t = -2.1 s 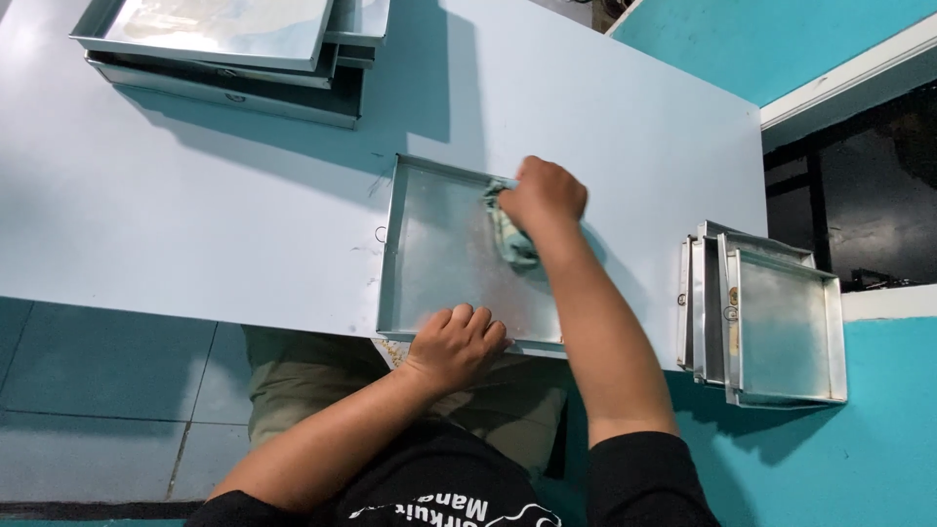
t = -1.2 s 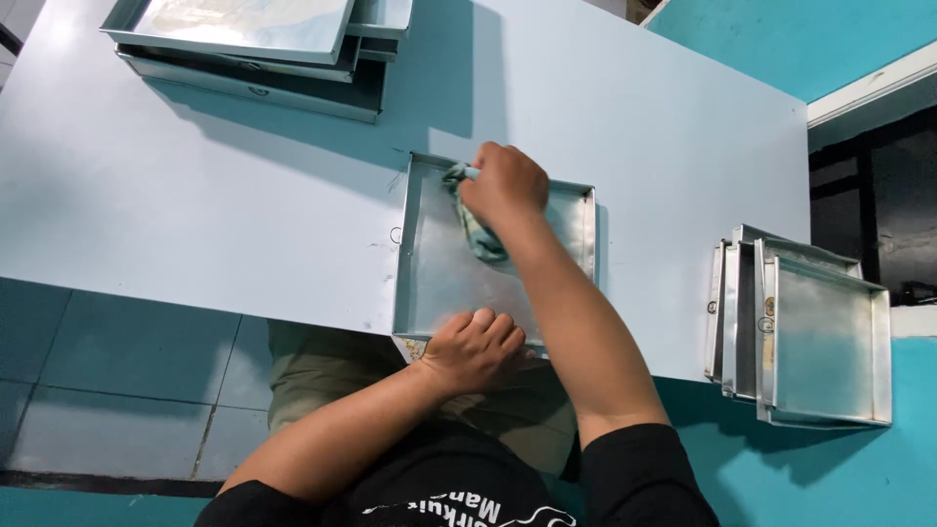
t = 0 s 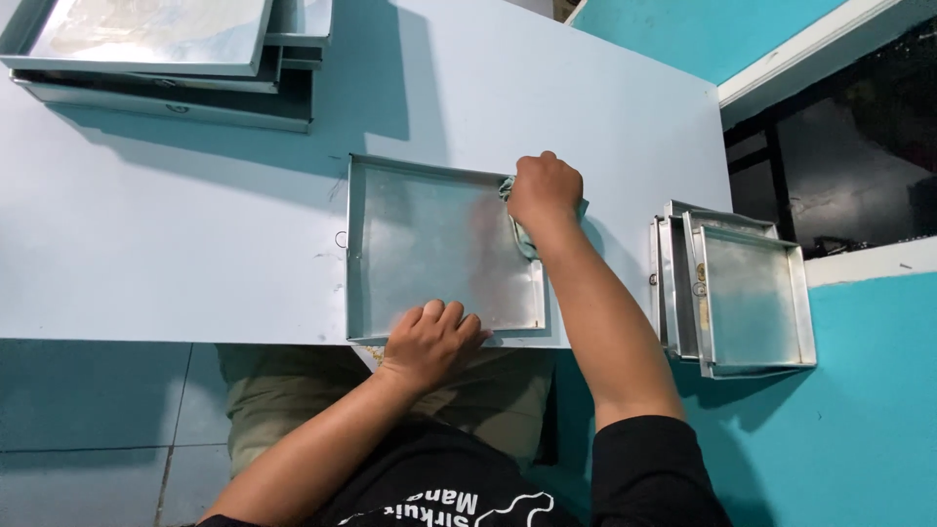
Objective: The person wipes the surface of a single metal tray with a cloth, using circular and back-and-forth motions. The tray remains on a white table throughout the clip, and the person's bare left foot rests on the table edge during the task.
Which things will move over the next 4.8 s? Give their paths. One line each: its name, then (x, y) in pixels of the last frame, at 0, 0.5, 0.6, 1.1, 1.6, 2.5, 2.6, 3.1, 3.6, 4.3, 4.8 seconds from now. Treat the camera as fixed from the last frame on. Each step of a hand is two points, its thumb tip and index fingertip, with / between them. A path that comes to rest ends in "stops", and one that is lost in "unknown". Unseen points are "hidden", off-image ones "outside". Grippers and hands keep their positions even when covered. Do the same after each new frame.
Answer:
crumpled green cloth: (521, 220) (515, 309) (520, 308) (514, 217) (500, 308) (484, 310) (486, 312) (497, 229) (498, 287) (492, 295) (497, 225)
right hand: (525, 195)/(525, 189) (528, 314)/(526, 307) (527, 301)/(524, 291) (520, 195)/(519, 188) (510, 311)/(509, 300) (491, 319)/(489, 306) (489, 313)/(492, 303) (501, 208)/(504, 204) (503, 272)/(508, 273) (498, 294)/(502, 290) (499, 196)/(498, 192)

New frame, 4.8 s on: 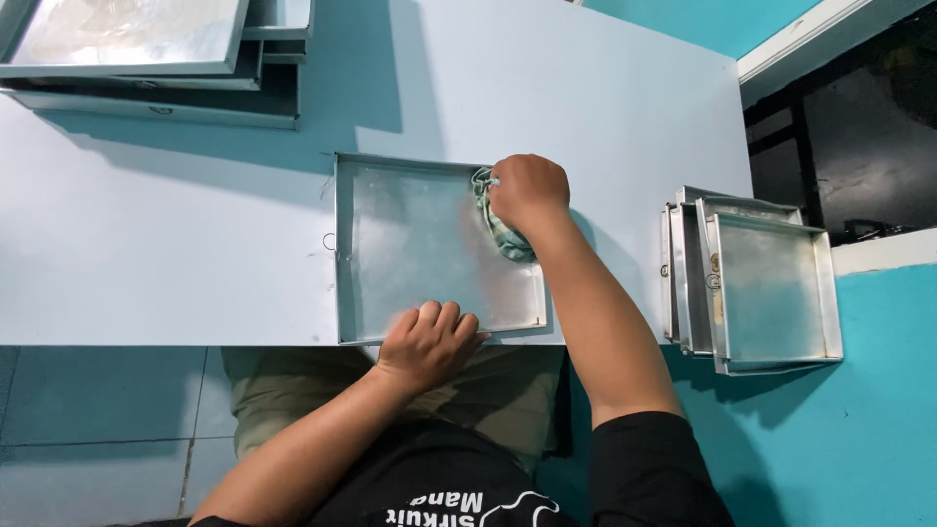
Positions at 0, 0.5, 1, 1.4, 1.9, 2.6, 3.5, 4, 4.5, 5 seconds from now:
crumpled green cloth: (498, 220) (490, 308) (495, 220) (483, 311) (478, 214) (463, 287) (431, 280) (427, 245) (410, 238) (375, 285)
right hand: (499, 189)/(498, 185) (500, 316)/(505, 308) (495, 194)/(495, 189) (496, 321)/(496, 311) (474, 196)/(472, 186) (470, 288)/(469, 272) (430, 269)/(433, 262) (418, 224)/(422, 220) (400, 216)/(403, 209) (379, 289)/(377, 275)

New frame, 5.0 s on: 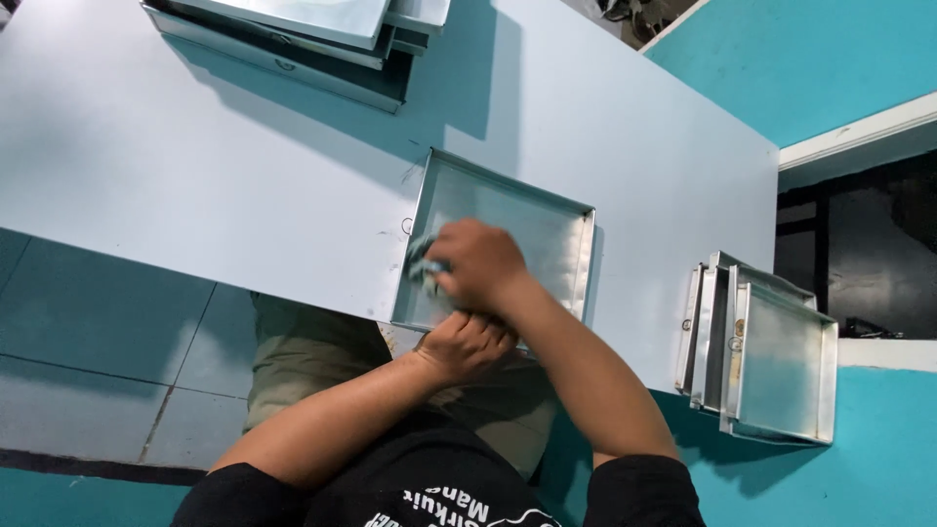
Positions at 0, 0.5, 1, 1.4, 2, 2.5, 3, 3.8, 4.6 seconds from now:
crumpled green cloth: (430, 272) (449, 212) (439, 271) (415, 296) (453, 209) (549, 242) (569, 269) (564, 251) (542, 287)
left hand: (513, 337)/(496, 346) (518, 336)/(495, 335) (517, 340)/(497, 339) (507, 342)/(505, 329) (524, 341)/(500, 338) stops
right hand: (433, 277)/(435, 264) (446, 188)/(448, 178) (428, 259)/(428, 245) (418, 306)/(410, 296) (453, 180)/(452, 168) (547, 208)/(554, 207) (569, 240)/(578, 240) (573, 222)/(577, 219) (549, 266)/(548, 266)

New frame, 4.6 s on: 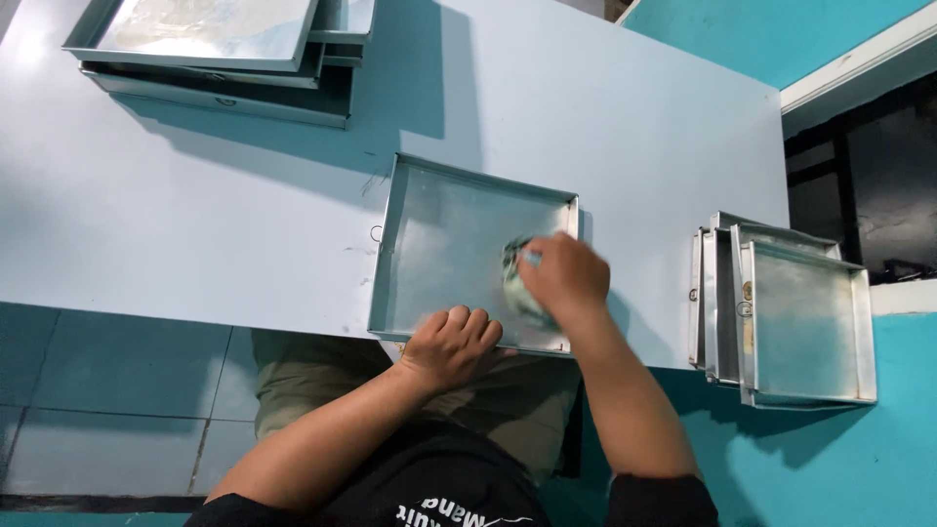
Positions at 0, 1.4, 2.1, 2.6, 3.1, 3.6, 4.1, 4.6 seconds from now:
crumpled green cloth: (521, 281) (501, 239) (498, 242) (498, 241) (450, 264) (427, 309) (495, 318) (458, 307)
left hand: (508, 346)/(480, 339) (508, 348)/(480, 341) (372, 219)/(359, 234) (380, 222)/(369, 235) (393, 225)/(379, 237) (386, 231)/(375, 236) stops
right hand: (523, 259)/(526, 259) (499, 227)/(508, 221) (501, 224)/(507, 222) (501, 224)/(506, 220) (451, 263)/(452, 250) (434, 327)/(422, 322) (511, 330)/(504, 322) (458, 311)/(456, 299)

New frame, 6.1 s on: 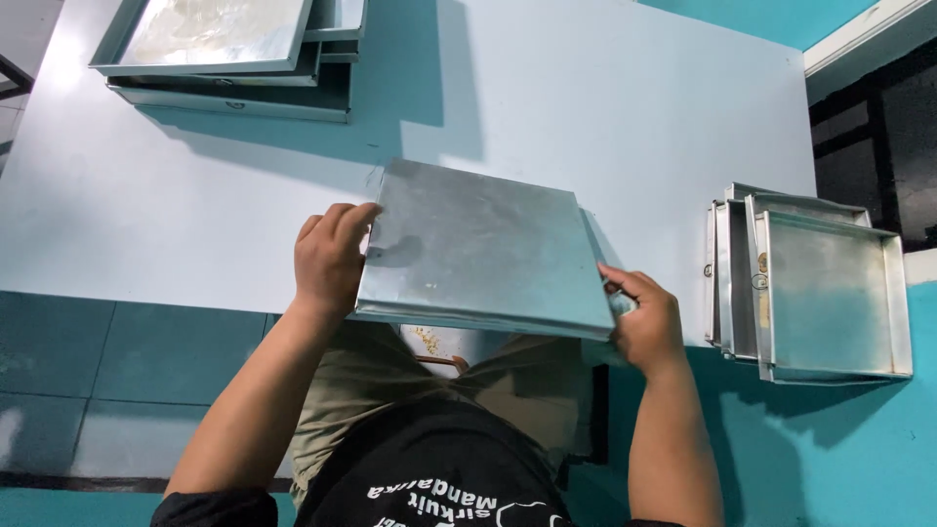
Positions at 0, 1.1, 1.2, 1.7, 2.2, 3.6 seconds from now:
square metal tray: (480, 246) (465, 242) (464, 242) stops
crumpled green cloth: (612, 315) (594, 324) (572, 314) (546, 289) (551, 220) (527, 310)
left hand: (369, 226)/(376, 214) (472, 341)/(494, 299) (482, 336)/(517, 292) (489, 314)/(514, 285) (487, 310)/(509, 281) (498, 308)/(507, 278)
right hand: (605, 314)/(593, 264) (581, 321)/(593, 280) (556, 310)/(568, 275) (541, 271)/(544, 260) (554, 206)/(557, 199) (517, 320)/(521, 294)

